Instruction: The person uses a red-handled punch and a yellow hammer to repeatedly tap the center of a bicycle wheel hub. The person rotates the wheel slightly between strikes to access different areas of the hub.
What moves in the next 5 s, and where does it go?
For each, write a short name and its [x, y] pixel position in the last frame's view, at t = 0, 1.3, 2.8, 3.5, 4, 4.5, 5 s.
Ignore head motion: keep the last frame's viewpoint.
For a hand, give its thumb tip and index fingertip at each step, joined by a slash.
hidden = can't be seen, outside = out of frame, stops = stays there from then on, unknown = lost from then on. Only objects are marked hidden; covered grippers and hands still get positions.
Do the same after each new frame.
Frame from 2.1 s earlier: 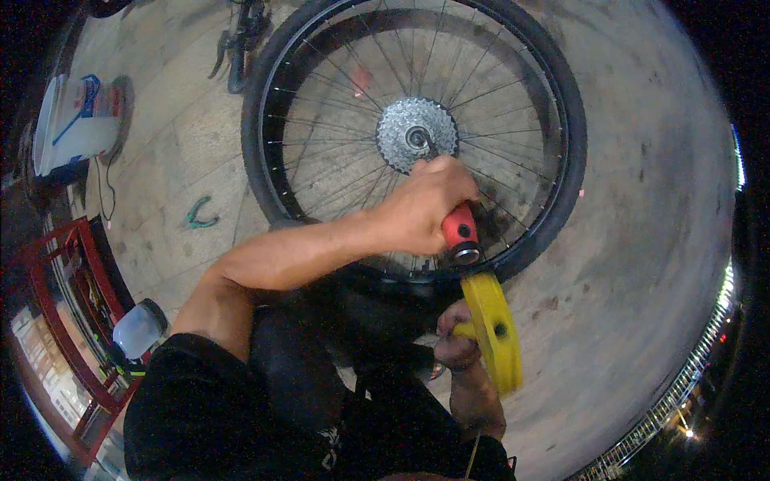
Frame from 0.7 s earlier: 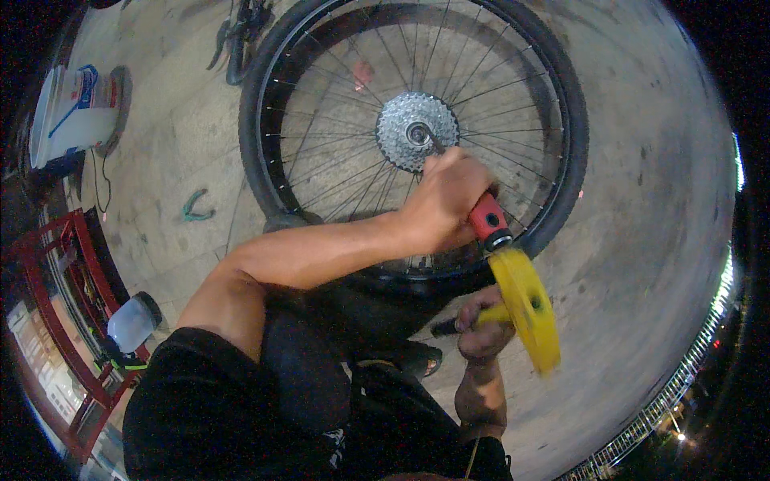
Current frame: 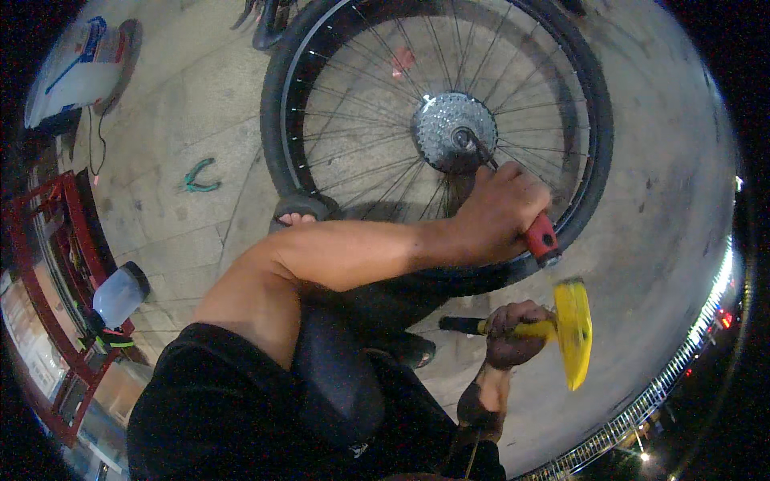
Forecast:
red-handled punch: [537, 231] [536, 223] [557, 204] [558, 205] [560, 197] [562, 187] [567, 179]
yellow hammer: [547, 328] [548, 312] [587, 304] [589, 301] [595, 276] [605, 269] [619, 267]
left hand: [525, 236]/[536, 207] [526, 230]/[537, 211] [547, 214]/[564, 184] [545, 208]/[556, 187] [552, 204]/[558, 179] [555, 196]/[558, 173] [564, 185]/[565, 165]
right hand: [544, 336]/[529, 313] [546, 333]/[531, 297] [587, 323]/[562, 296] [583, 307]/[563, 284] [595, 283]/[571, 270] [609, 283]/[582, 262] [622, 277]/[594, 263]

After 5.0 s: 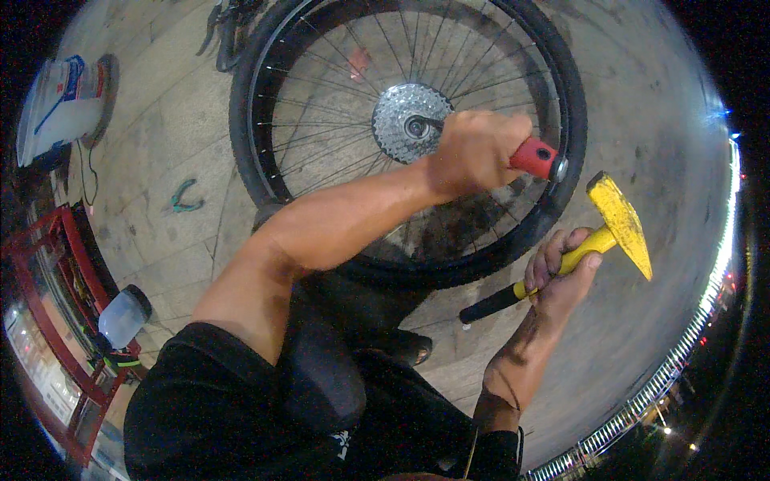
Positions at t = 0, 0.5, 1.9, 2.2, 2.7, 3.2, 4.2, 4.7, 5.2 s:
red-handled punch: [527, 155] [524, 141] [526, 110] [526, 159] [525, 160] [527, 159] [530, 132] [528, 120] [526, 111]
yellow hammer: [598, 242] [592, 220] [624, 184] [627, 210] [610, 245] [601, 253] [629, 180] [637, 160] [615, 145]
left hand: [525, 162]/[522, 140] [521, 154]/[518, 131] [525, 126]/[512, 97] [515, 176]/[527, 135] [510, 175]/[529, 141] [515, 170]/[522, 141] [524, 147]/[525, 120] [525, 130]/[522, 103] [528, 123]/[520, 96]
right hand: [601, 252]/[570, 240] [600, 233]/[571, 228] [625, 191]/[589, 198] [631, 221]/[597, 218] [613, 257]/[585, 253] [601, 262]/[577, 257] [615, 193]/[609, 173] [625, 172]/[618, 152] [610, 162]/[605, 143]

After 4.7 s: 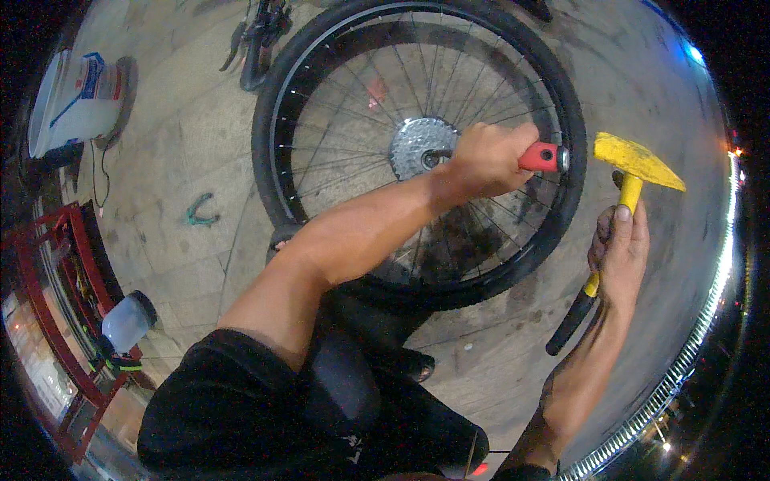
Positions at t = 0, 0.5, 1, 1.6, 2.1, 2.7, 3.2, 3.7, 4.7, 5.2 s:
red-handled punch: [533, 156] [531, 149] [528, 140] [521, 129] [518, 117] [493, 97] [495, 99] [437, 271] [390, 266] [384, 254]
yellow hammer: [629, 192] [610, 179] [618, 167] [610, 150] [628, 121] [642, 169] [610, 223] [598, 244] [558, 277] [429, 346]
left hand: [530, 165]/[528, 141] [533, 159]/[527, 135] [529, 150]/[522, 127] [523, 140]/[512, 117] [517, 131]/[507, 106] [516, 112]/[502, 87] [507, 126]/[517, 94] [446, 274]/[460, 261] [412, 269]/[422, 256] [406, 256]/[413, 244]
right hand: [618, 204]/[613, 185] [605, 195]/[601, 177] [615, 182]/[610, 164] [609, 164]/[602, 146] [625, 140]/[613, 128] [634, 186]/[627, 167] [602, 238]/[600, 214] [588, 257]/[590, 236] [546, 287]/[552, 263] [434, 347]/[434, 319]

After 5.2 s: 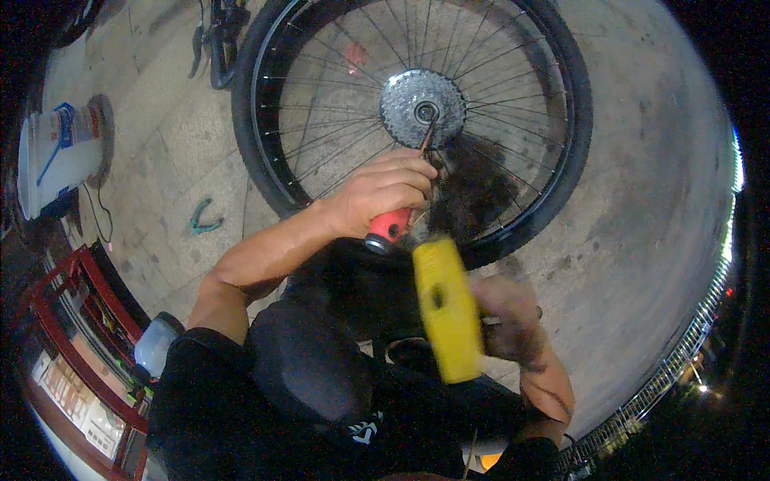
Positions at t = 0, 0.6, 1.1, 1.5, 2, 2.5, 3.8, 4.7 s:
red-handled punch: [391, 221] [396, 220] [417, 228] [425, 223] [424, 216] [436, 218] [410, 213] [421, 223]
yellow hammer: [457, 313] [399, 321] [411, 335] [425, 334] [435, 322] [436, 312] [434, 325] [430, 317]
left hand: [416, 219]/[420, 205] [422, 214]/[423, 201] [437, 216]/[440, 205] [446, 209]/[448, 200] [450, 202]/[449, 191] [455, 203]/[456, 192] [440, 201]/[437, 190] [441, 207]/[442, 195]
right hand: [463, 313]/[457, 284] [432, 324]/[414, 310] [442, 326]/[424, 313] [452, 328]/[435, 323] [449, 328]/[445, 307] [450, 319]/[446, 305] [445, 337]/[445, 310] [448, 320]/[439, 312]

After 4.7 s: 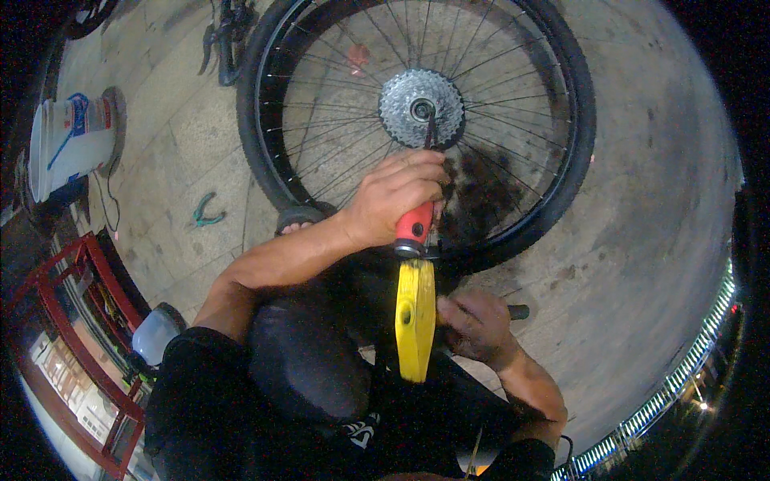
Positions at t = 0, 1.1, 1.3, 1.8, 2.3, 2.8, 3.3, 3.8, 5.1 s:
red-handled punch: [415, 220] [433, 224] [439, 223] [431, 222] [437, 218] [445, 213] [460, 218] [477, 233] [469, 218]
yellow hammer: [421, 317] [432, 344] [440, 341] [437, 330] [442, 314] [449, 321] [506, 333] [533, 351] [486, 338]
left hand: [437, 205]/[437, 192] [450, 206]/[450, 194] [453, 206]/[454, 195] [454, 202]/[447, 193] [458, 200]/[451, 189] [464, 198]/[460, 181] [469, 226]/[486, 200] [467, 239]/[486, 222] [466, 222]/[472, 204]
right hand: [440, 323]/[429, 313] [447, 323]/[436, 315] [449, 329]/[441, 328] [447, 330]/[442, 319] [452, 322]/[445, 314] [457, 324]/[454, 312] [487, 327]/[500, 307] [516, 335]/[505, 311] [454, 312]/[461, 292]

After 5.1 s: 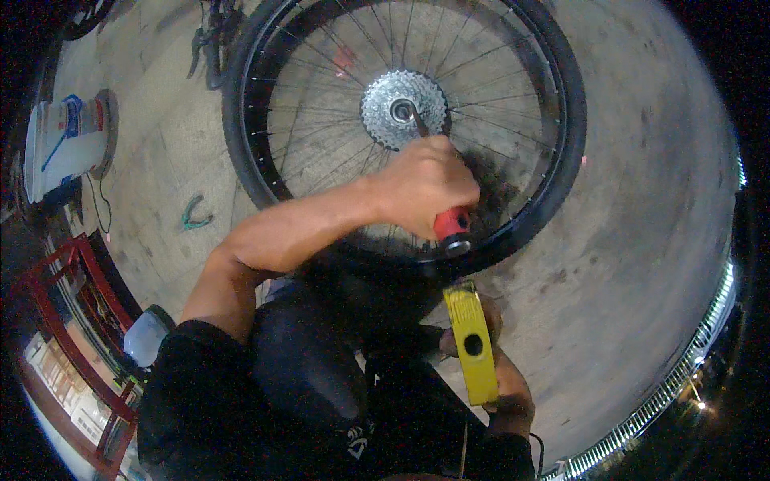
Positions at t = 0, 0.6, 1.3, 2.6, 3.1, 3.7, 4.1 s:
red-handled punch: [450, 220] [460, 213] [462, 220] [472, 215] [444, 235] [432, 222] [435, 226]
yellow hammer: [472, 343] [488, 313] [511, 323] [521, 317] [520, 319] [475, 317] [459, 318]
left hand: [447, 224]/[454, 205] [461, 216]/[460, 199] [455, 230]/[465, 205] [465, 224]/[476, 200] [438, 242]/[453, 219] [434, 230]/[445, 210] [438, 232]/[445, 210]
right hand: [438, 317]/[446, 296] [437, 321]/[444, 298] [481, 322]/[485, 293] [486, 320]/[492, 288] [484, 319]/[489, 291] [463, 315]/[466, 293] [458, 313]/[460, 294]

